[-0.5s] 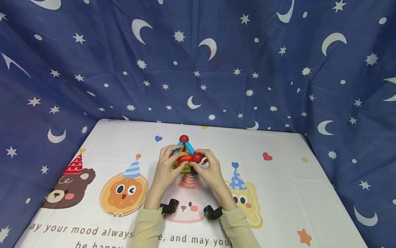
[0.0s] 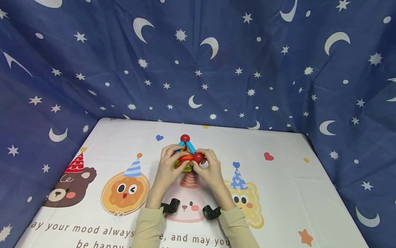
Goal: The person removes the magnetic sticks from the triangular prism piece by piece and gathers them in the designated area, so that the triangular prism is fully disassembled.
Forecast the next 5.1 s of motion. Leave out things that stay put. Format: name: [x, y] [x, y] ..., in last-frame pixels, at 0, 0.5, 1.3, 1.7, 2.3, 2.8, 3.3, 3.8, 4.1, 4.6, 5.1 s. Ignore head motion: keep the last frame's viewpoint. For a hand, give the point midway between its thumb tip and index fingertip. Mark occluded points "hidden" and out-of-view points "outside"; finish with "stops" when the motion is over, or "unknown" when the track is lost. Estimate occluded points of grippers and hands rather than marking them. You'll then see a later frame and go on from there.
red magnetic ball: [198, 157] [198, 157] [199, 157] [199, 158] [199, 158] [198, 158] [197, 158] [209, 154] [212, 151] [217, 148] [223, 141]
right hand: [194, 156] [194, 156] [194, 156] [195, 156] [195, 157] [194, 157] [194, 158] [203, 153] [205, 148] [211, 148] [219, 141]

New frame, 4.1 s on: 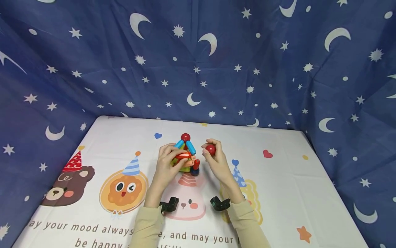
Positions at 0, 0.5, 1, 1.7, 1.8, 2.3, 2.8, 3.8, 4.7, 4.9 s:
red magnetic ball: [210, 149] [215, 147] [221, 139] [217, 135] [217, 135] [213, 135] stops
left hand: [186, 156] [186, 157] [183, 156] [177, 155] stops
right hand: [204, 146] [210, 146] [218, 139] [216, 134] [216, 134] [216, 134] [216, 134] [219, 132] [191, 147] [184, 152]

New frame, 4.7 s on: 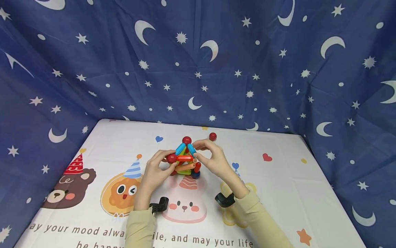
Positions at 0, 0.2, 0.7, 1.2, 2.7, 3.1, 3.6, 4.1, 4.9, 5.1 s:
red magnetic stick: [184, 158] [184, 158] [183, 159] [182, 159] [186, 158] [198, 155] [206, 150] [216, 148] stops
right hand: [193, 149] [186, 154] [178, 160] [176, 159] [180, 158] [191, 155] [203, 150] [215, 147] stops

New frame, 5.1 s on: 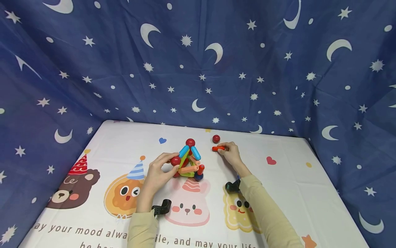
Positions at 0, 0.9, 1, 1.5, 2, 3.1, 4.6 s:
right hand: [218, 148] [222, 148] [222, 147] [223, 144] [217, 141] [193, 148] [193, 146]

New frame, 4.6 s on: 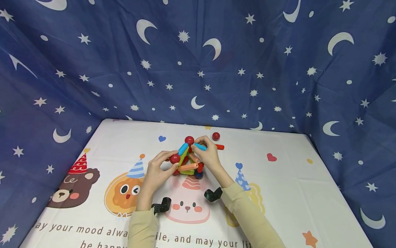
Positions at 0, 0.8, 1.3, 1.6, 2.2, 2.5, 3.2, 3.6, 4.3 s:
blue magnetic stick: [200, 147] [214, 150] [221, 150] [221, 150] [218, 151] stops
right hand: [193, 144] [208, 148] [216, 149] [218, 150] [220, 150] [220, 150] [221, 150] [224, 149] [219, 151]

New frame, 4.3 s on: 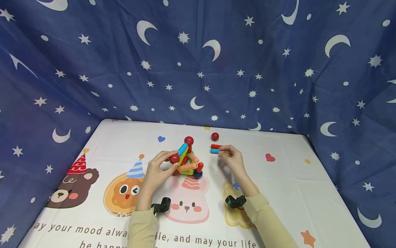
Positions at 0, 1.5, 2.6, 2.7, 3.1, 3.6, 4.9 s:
red magnetic stick: [200, 167] [201, 165] [203, 165] [204, 165] [206, 163] [213, 161] [219, 154]
right hand: [219, 152] [197, 166] [200, 165] [199, 165] [201, 164] [209, 162] [217, 155]

